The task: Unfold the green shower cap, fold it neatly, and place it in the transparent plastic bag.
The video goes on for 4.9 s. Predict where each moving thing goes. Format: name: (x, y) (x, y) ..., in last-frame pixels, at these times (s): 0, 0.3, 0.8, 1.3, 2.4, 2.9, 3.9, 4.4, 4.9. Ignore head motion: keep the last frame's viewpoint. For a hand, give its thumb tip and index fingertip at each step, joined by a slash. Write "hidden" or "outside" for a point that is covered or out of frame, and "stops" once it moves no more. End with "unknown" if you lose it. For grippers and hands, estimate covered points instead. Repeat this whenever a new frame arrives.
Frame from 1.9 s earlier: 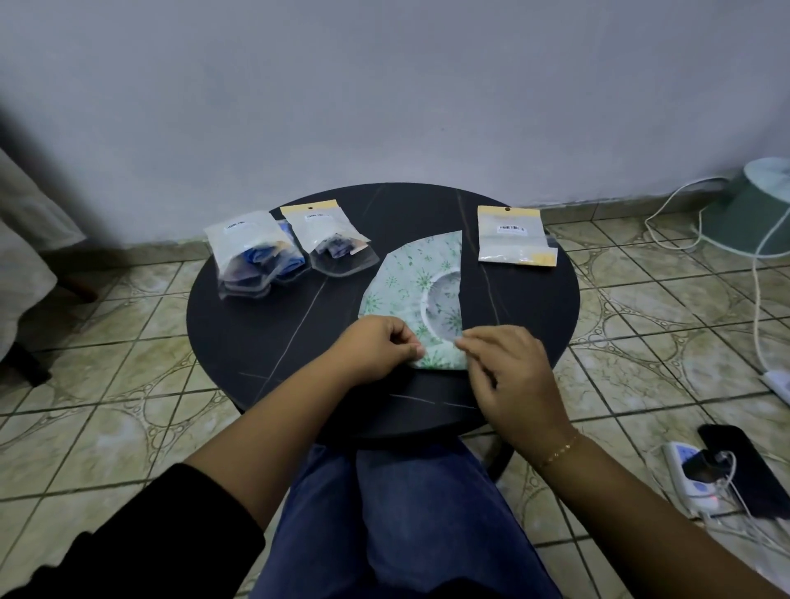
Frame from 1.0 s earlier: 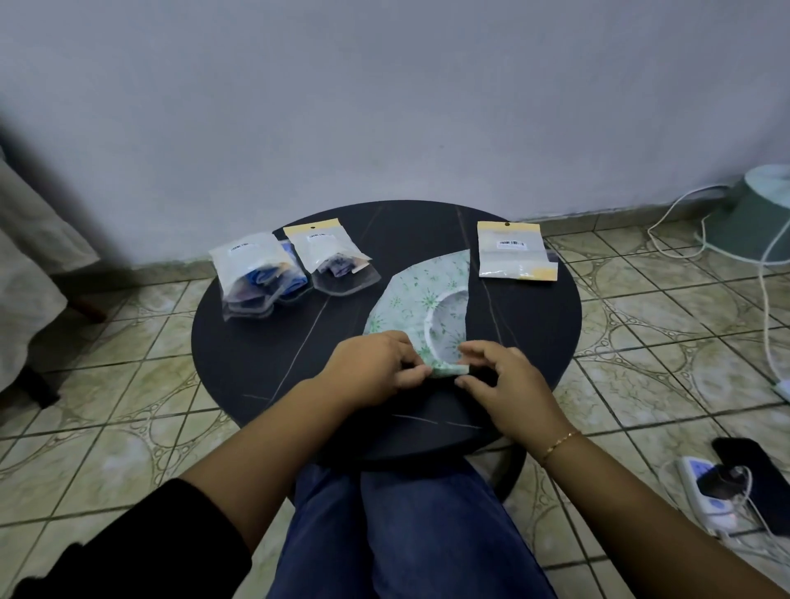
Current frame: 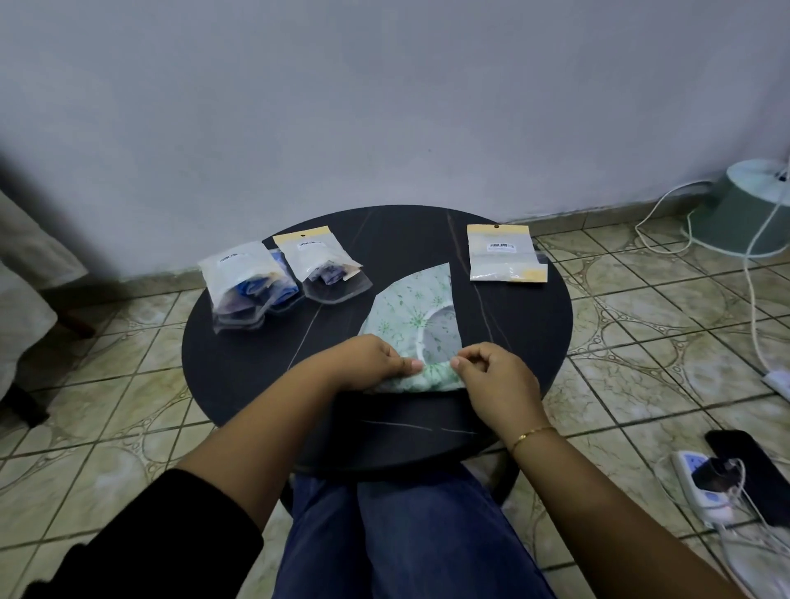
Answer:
green patterned shower cap: (415, 329) (413, 326) (412, 327) (413, 338) (406, 338) (409, 335) (410, 350) (417, 345) (420, 338)
left hand: (425, 364)/(377, 367) (426, 363)/(385, 368) (430, 400)/(416, 377) (424, 366)/(424, 368) (410, 363)/(387, 373) (418, 391)/(410, 359) (409, 357)/(394, 363) (410, 350)/(383, 340) (417, 350)/(396, 368)
right hand: (451, 353)/(452, 357) (443, 373)/(444, 355) (446, 396)/(429, 354) (453, 371)/(452, 355) (446, 369)/(427, 349) (447, 374)/(425, 347) (453, 366)/(417, 339) (441, 372)/(432, 343) (434, 347)/(444, 342)

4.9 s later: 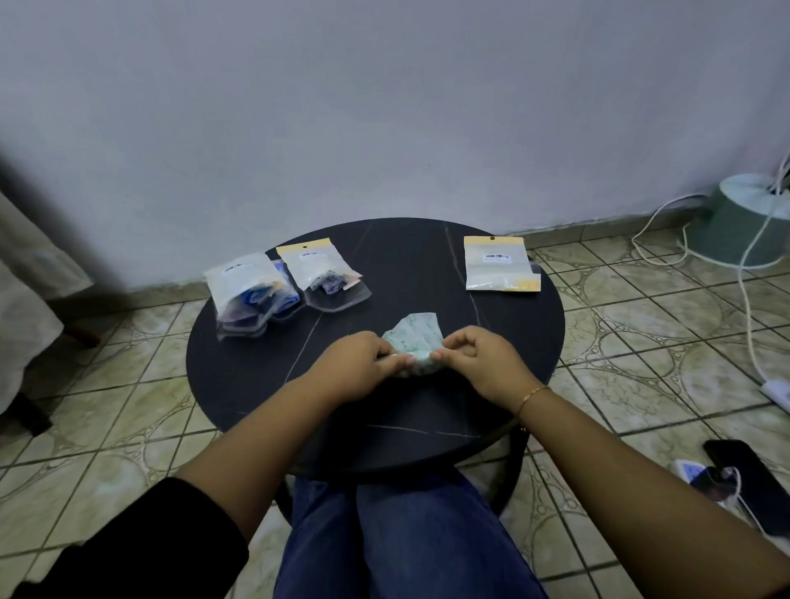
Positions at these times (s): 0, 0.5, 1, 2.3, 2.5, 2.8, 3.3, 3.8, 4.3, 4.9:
green patterned shower cap: (416, 345) (420, 350) (412, 343) (400, 342) (396, 339) (387, 342) (396, 349) (395, 324) (448, 294) (512, 258)
left hand: (413, 356)/(393, 374) (411, 347)/(413, 338) (408, 347)/(389, 339) (401, 346)/(400, 312) (391, 353)/(387, 314) (366, 362)/(359, 323) (385, 361)/(380, 389) (430, 344)/(418, 352) (453, 321)/(455, 315) (469, 258)/(445, 276)
right hand: (430, 353)/(440, 349) (423, 340)/(440, 346) (431, 349)/(424, 333) (412, 341)/(406, 314) (413, 343)/(408, 315) (413, 349)/(409, 320) (424, 360)/(424, 348) (417, 364)/(420, 333) (463, 324)/(467, 307) (512, 282)/(518, 273)

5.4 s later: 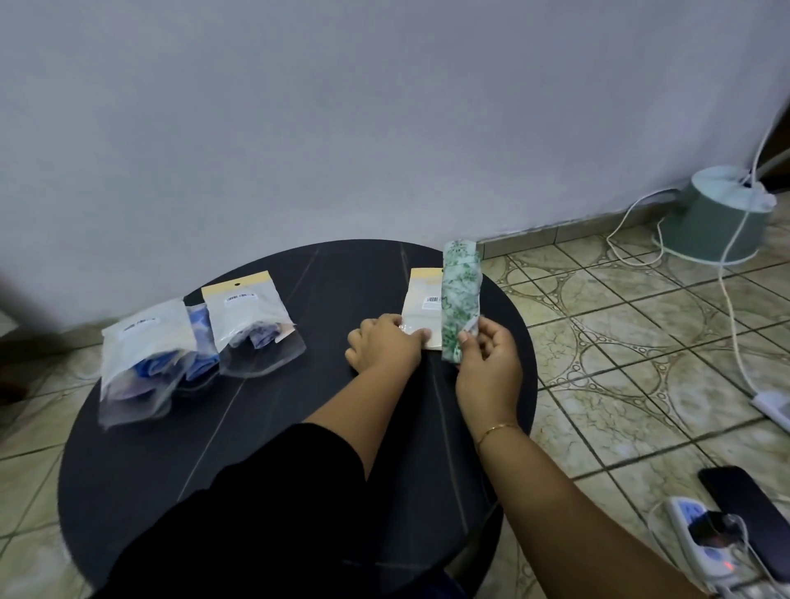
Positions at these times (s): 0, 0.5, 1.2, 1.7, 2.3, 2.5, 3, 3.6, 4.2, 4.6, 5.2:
green patterned shower cap: (460, 299) (427, 297) (399, 314) (397, 293) (349, 290) (372, 324) (405, 443) (372, 398) hidden hidden (375, 397)
yellow-topped plastic bag: (433, 309) (396, 391) (388, 389) (383, 360) (363, 356) (341, 350) (347, 342) (350, 338) (345, 329) (339, 330) (342, 367)
left hand: (424, 324)/(397, 314) (372, 414)/(353, 387) (352, 397)/(354, 400) (338, 419)/(340, 417) (375, 412)/(355, 424) (366, 415)/(366, 407) (367, 408)/(357, 354) (367, 425)/(361, 365) (360, 431)/(366, 388) (365, 429)/(365, 388) (357, 455)/(356, 411)
right hand: (466, 331)/(473, 315) (439, 330)/(441, 316) (409, 335)/(410, 329) (404, 309)/(406, 302) (364, 308)/(364, 296) (383, 340)/(386, 319) (413, 448)/(409, 420) (374, 399)/(352, 393) (367, 383)/(358, 363) (375, 375)/(368, 359) (424, 397)/(449, 347)

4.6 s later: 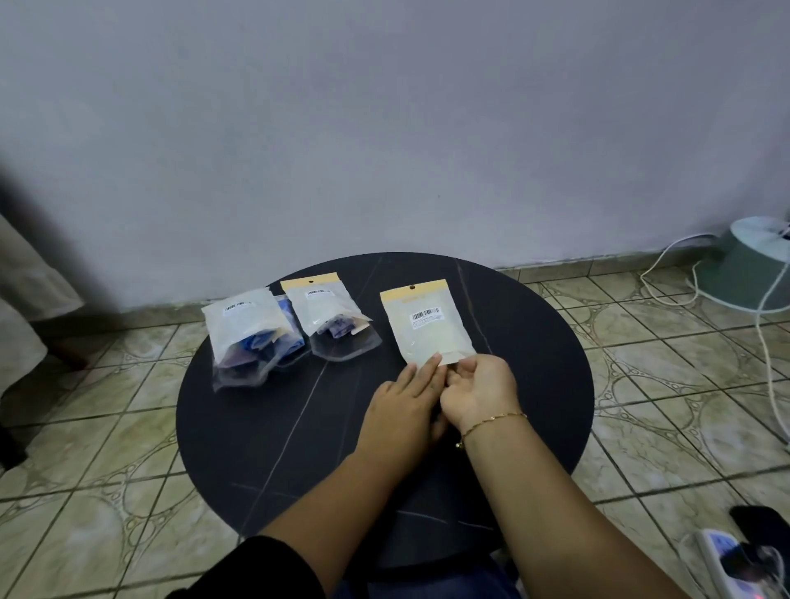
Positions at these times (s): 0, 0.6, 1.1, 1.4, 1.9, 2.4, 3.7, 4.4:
yellow-topped plastic bag: (427, 325) (431, 354) (430, 377) (433, 388) (454, 408) (451, 398) (434, 382) (440, 382)
left hand: (443, 414)/(438, 381) (438, 434)/(431, 398) (438, 479)/(439, 439) (438, 477)/(449, 445) (397, 458)/(428, 419) (404, 446)/(405, 411) (390, 414)/(383, 425) (381, 420)/(370, 404)
right hand: (454, 368)/(443, 355) (502, 389)/(523, 350) (444, 400)/(434, 380) (449, 409)/(439, 392) (513, 466)/(477, 417) (481, 456)/(475, 421) (478, 415)/(478, 431) (478, 419)/(495, 435)

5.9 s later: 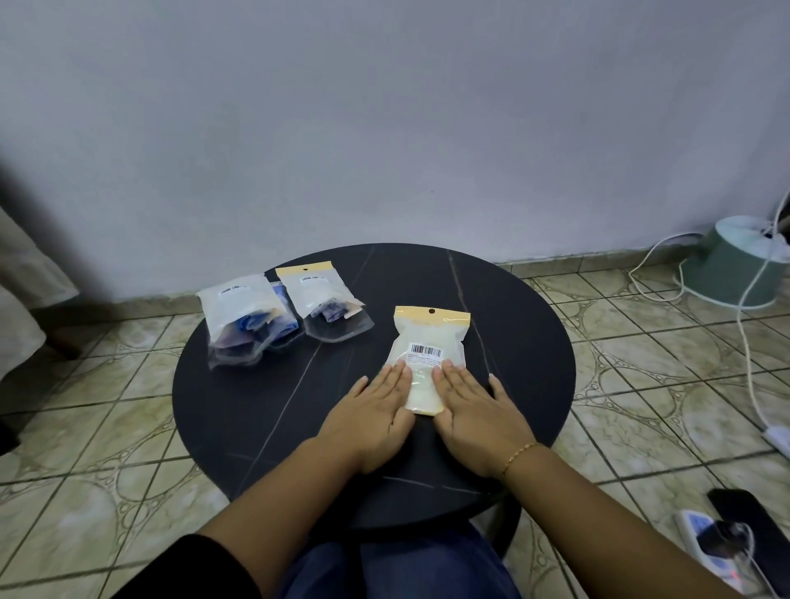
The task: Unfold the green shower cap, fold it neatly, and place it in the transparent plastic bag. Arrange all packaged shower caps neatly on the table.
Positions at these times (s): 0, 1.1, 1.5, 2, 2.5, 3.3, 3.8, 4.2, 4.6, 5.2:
green patterned shower cap: hidden (451, 349) (457, 332) (454, 282) (456, 273) (452, 280) stops
yellow-topped plastic bag: (427, 359) (456, 353) (460, 337) (458, 286) (458, 274) (455, 282) stops
yellow-topped bag with blue-gray shower cap: (322, 300) (322, 300) (322, 300) (322, 300) (322, 300) (388, 331) (398, 367) (377, 354) stops
left hand: (404, 402)/(409, 362) (468, 385)/(478, 348) (456, 369)/(457, 364) (452, 310)/(450, 294) (418, 307)/(415, 307) (404, 365)/(404, 316) (333, 421)/(356, 362) (370, 420)/(379, 394) (372, 420)/(381, 402) (359, 413)/(369, 401)
right hand: (441, 400)/(436, 360) (482, 348)/(459, 360) (478, 367)/(475, 327) (459, 312)/(461, 292) (428, 308)/(425, 283) (429, 377)/(428, 336) (447, 399)/(433, 352) (391, 377)/(386, 336) (412, 420)/(413, 394) (388, 396)/(380, 351)

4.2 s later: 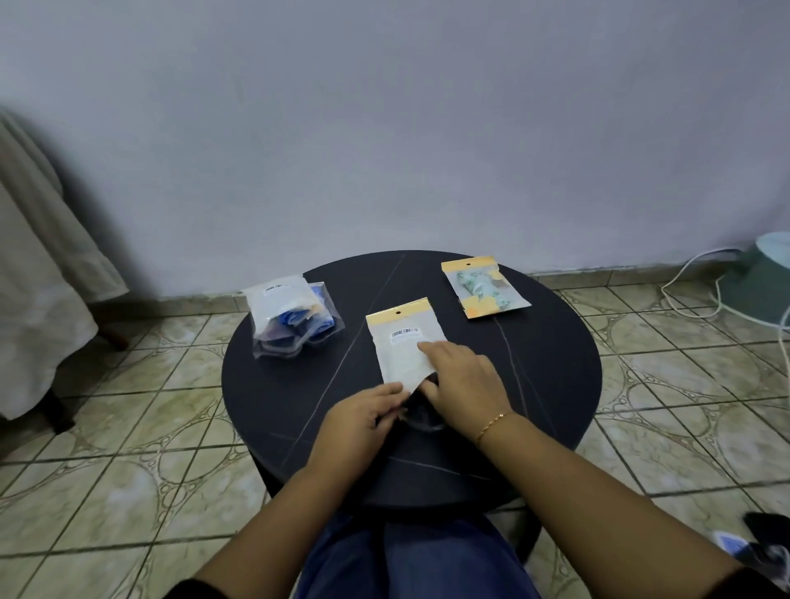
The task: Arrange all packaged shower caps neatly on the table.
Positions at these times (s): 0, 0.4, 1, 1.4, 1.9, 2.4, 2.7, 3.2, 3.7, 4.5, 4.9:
left hand: (401, 410)/(410, 387) (403, 410)/(413, 394) (392, 403)/(401, 392) (391, 406)/(400, 395) (382, 396)/(385, 367) (376, 412)/(385, 400) (380, 404)/(377, 394) (380, 387)/(371, 406) (368, 390)/(374, 401) (373, 391)/(366, 353) (405, 396)/(403, 354)
right hand: (422, 371)/(418, 333) (440, 414)/(442, 388) (418, 389)/(411, 347) (434, 418)/(443, 395) (473, 393)/(461, 362) (440, 404)/(433, 400) (441, 396)/(446, 409) (445, 376)/(459, 407) (443, 373)/(457, 399) (431, 373)/(474, 370) (409, 394)/(405, 356)

